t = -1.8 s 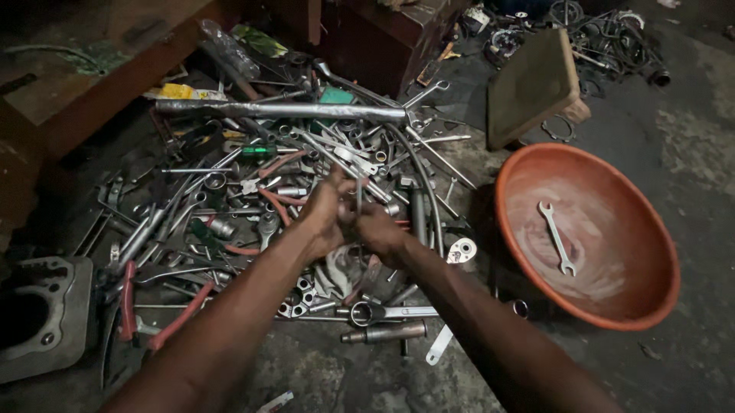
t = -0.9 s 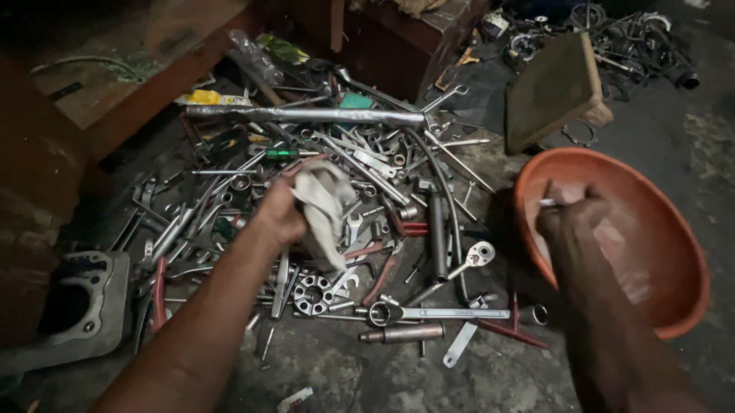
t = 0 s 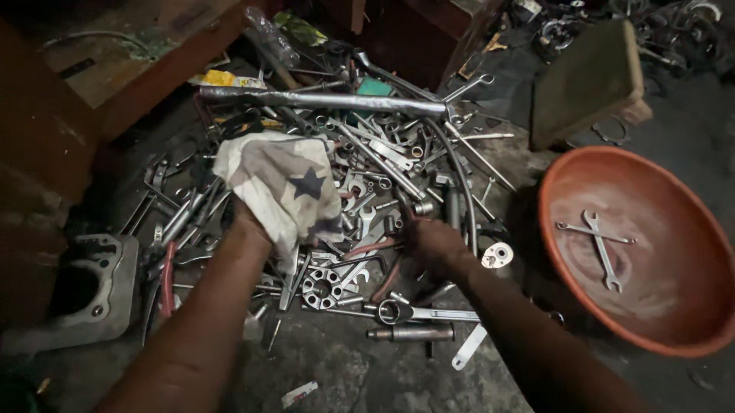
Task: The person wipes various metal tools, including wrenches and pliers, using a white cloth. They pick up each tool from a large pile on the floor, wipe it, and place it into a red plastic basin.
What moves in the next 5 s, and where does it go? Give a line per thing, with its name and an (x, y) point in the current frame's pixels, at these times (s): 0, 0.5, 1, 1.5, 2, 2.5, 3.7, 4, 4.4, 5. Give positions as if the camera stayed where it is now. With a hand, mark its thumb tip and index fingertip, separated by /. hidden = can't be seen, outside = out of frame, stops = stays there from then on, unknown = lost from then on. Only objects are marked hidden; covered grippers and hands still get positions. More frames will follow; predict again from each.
white cloth with dark stars: (279, 189) (289, 199) (329, 216) (348, 216) (341, 227) (342, 219) (352, 237) (352, 224) (261, 190) (295, 208)
thin dark metal pin: hidden hidden hidden hidden (373, 200) hidden hidden hidden hidden (641, 251)
left hand: (256, 139)/(298, 142) (263, 154)/(304, 159) (344, 189)/(356, 198) (362, 206)/(364, 218) (347, 197)/(358, 205) (348, 186)/(360, 188) (348, 192)/(367, 201) (335, 184)/(359, 191) (279, 210)/(323, 189) (304, 166)/(326, 174)
right hand: (412, 251)/(411, 238) (403, 225)/(400, 225) (366, 191)/(360, 179) (375, 186)/(371, 190) (392, 168)/(387, 170) (361, 201)/(359, 190) (380, 215)/(371, 209) (401, 181)/(402, 183) (569, 183)/(557, 185) (379, 276)/(394, 260)

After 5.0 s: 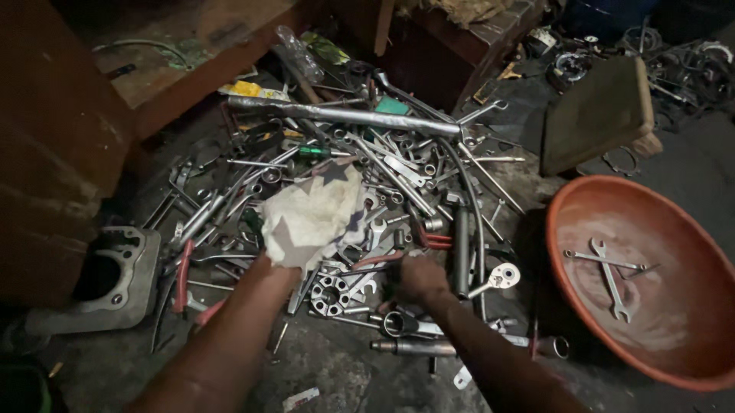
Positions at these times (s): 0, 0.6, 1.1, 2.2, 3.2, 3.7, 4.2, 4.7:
white cloth with dark stars: (314, 215) (321, 229) (357, 265) (350, 224) (346, 227) (354, 221) (324, 209) (309, 206)
small black-handled pliers: hidden (394, 246) (384, 227) hidden hidden hidden hidden (630, 272)
left hand: (326, 176)/(345, 184) (348, 186)/(360, 196) (375, 214)/(379, 224) (379, 199)/(380, 204) (369, 206)/(377, 209) (357, 198)/(370, 201) (323, 176)/(344, 184) (301, 166)/(332, 179)
right hand: (387, 287)/(402, 271) (399, 239)/(397, 234) (394, 229)/(383, 222) (368, 231)/(365, 226) (451, 212)/(443, 232) (393, 222)/(392, 236) (516, 203)/(515, 209) (475, 231)/(473, 223)

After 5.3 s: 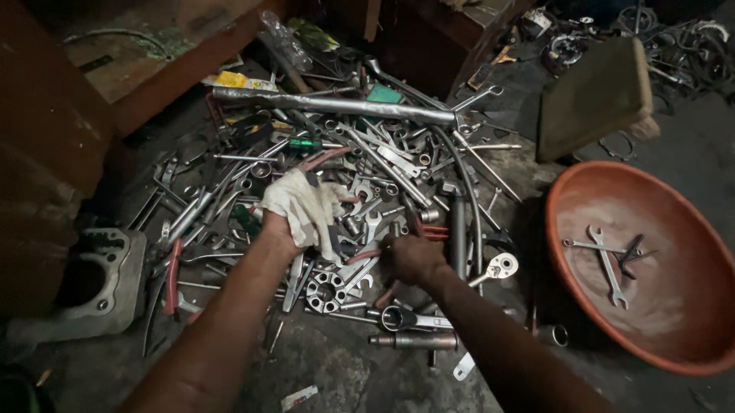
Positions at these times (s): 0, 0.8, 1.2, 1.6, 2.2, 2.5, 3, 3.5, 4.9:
white cloth with dark stars: (305, 209) (325, 206) (357, 222) (339, 200) (305, 208) (331, 201) (302, 194) (346, 177) (290, 198)
red-handled long-nose pliers: (384, 262) (389, 191) (382, 200) (364, 195) (340, 227) (353, 211) (355, 229) (376, 194) (338, 217)
left hand: (298, 166)/(328, 168) (331, 169)/(337, 157) (373, 195)/(355, 169) (340, 162)/(347, 170) (300, 174)/(292, 181) (324, 165)/(351, 172) (284, 160)/(316, 177) (344, 154)/(372, 171) (259, 152)/(302, 167)
right hand: (383, 267)/(385, 252) (395, 182)/(400, 189) (389, 188)/(376, 205) (370, 171)/(360, 196) (346, 196)/(339, 230) (356, 183)/(355, 214) (366, 196)/(356, 180) (375, 196)/(358, 181) (351, 231)/(326, 201)

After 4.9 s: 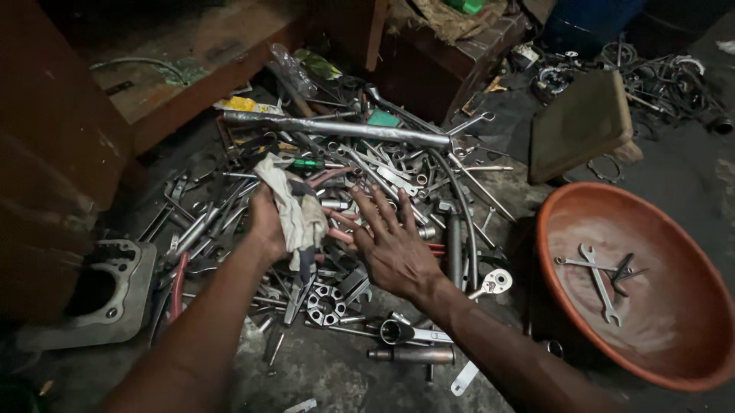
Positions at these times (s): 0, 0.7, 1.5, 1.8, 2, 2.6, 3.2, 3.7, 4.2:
white cloth with dark stars: (295, 215) (375, 273) (390, 259) (397, 265) (392, 276) (390, 266) (409, 290) (397, 237) (380, 295)
red-handled long-nose pliers: (342, 227) (396, 207) (424, 236) (423, 237) (424, 235) (433, 241) (429, 242) (418, 233) (426, 235)
left hand: (268, 172)/(307, 186) (376, 231)/(389, 244) (410, 243)/(418, 266) (413, 232)/(410, 255) (407, 244)/(408, 249) (397, 257)/(393, 267) (417, 242)/(413, 241) (401, 264)/(396, 263) (377, 261)/(386, 266)
right hand: (353, 245)/(330, 216) (419, 188)/(403, 198) (468, 164)/(443, 195) (464, 167)/(444, 192) (463, 175)/(444, 195) (492, 185)/(475, 199) (464, 161)/(449, 190) (456, 168)/(441, 197) (488, 169)/(459, 190)

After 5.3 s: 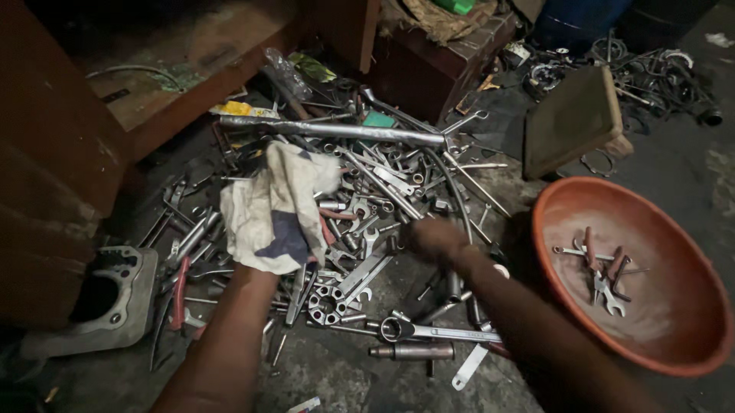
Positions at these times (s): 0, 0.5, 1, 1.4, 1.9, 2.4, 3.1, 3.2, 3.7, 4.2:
white cloth with dark stars: (279, 209) (278, 212) (293, 231) (343, 238) (315, 207) (359, 225) (371, 265) (358, 263) (328, 248) (332, 244)
long silver double ring wrench: (366, 279) (372, 276) (390, 270) (375, 236) (369, 237) (393, 227) (409, 211) (416, 209) (423, 205) (409, 217)
left hand: (250, 174)/(282, 159) (273, 176)/(297, 168) (298, 187)/(319, 191) (344, 201)/(357, 207) (323, 172)/(336, 177) (373, 188)/(379, 198) (381, 244)/(377, 253) (368, 244)/(367, 255) (337, 216)/(349, 220) (341, 211)/(354, 213)
right hand: (418, 249)/(413, 246) (371, 307)/(361, 287) (396, 275)/(395, 272) (371, 241)/(369, 238) (400, 214)/(378, 218) (406, 206)/(393, 208) (413, 191)/(401, 209) (429, 181)/(415, 198) (441, 181)/(425, 193) (430, 190)/(412, 203)

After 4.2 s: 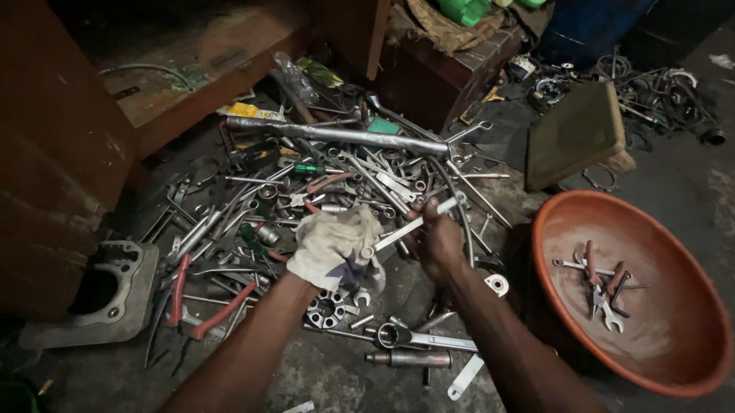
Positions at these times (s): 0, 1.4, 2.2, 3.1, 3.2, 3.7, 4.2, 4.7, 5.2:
white cloth with dark stars: (336, 249) (321, 242) (323, 243) (328, 235) (330, 236) (320, 232) (320, 240) (295, 231) (307, 232)
long silver double ring wrench: (413, 225) (402, 223) (396, 216) (372, 244) (371, 248) (367, 239) (360, 240) (381, 244) (382, 249)
left hand: (347, 216)/(359, 219) (323, 199)/(339, 210) (341, 213)/(355, 220) (337, 192)/(357, 201) (340, 200)/(361, 209) (323, 189)/(347, 191) (319, 198)/(341, 194) (292, 190)/(317, 180) (315, 194)/(340, 183)
right hand: (435, 198)/(417, 210) (401, 211)/(403, 224) (390, 208)/(389, 217) (374, 252)/(379, 261) (376, 253)/(384, 260) (369, 245)/(378, 258) (358, 241)/(358, 250) (376, 238)/(379, 245) (374, 240)/(378, 261)

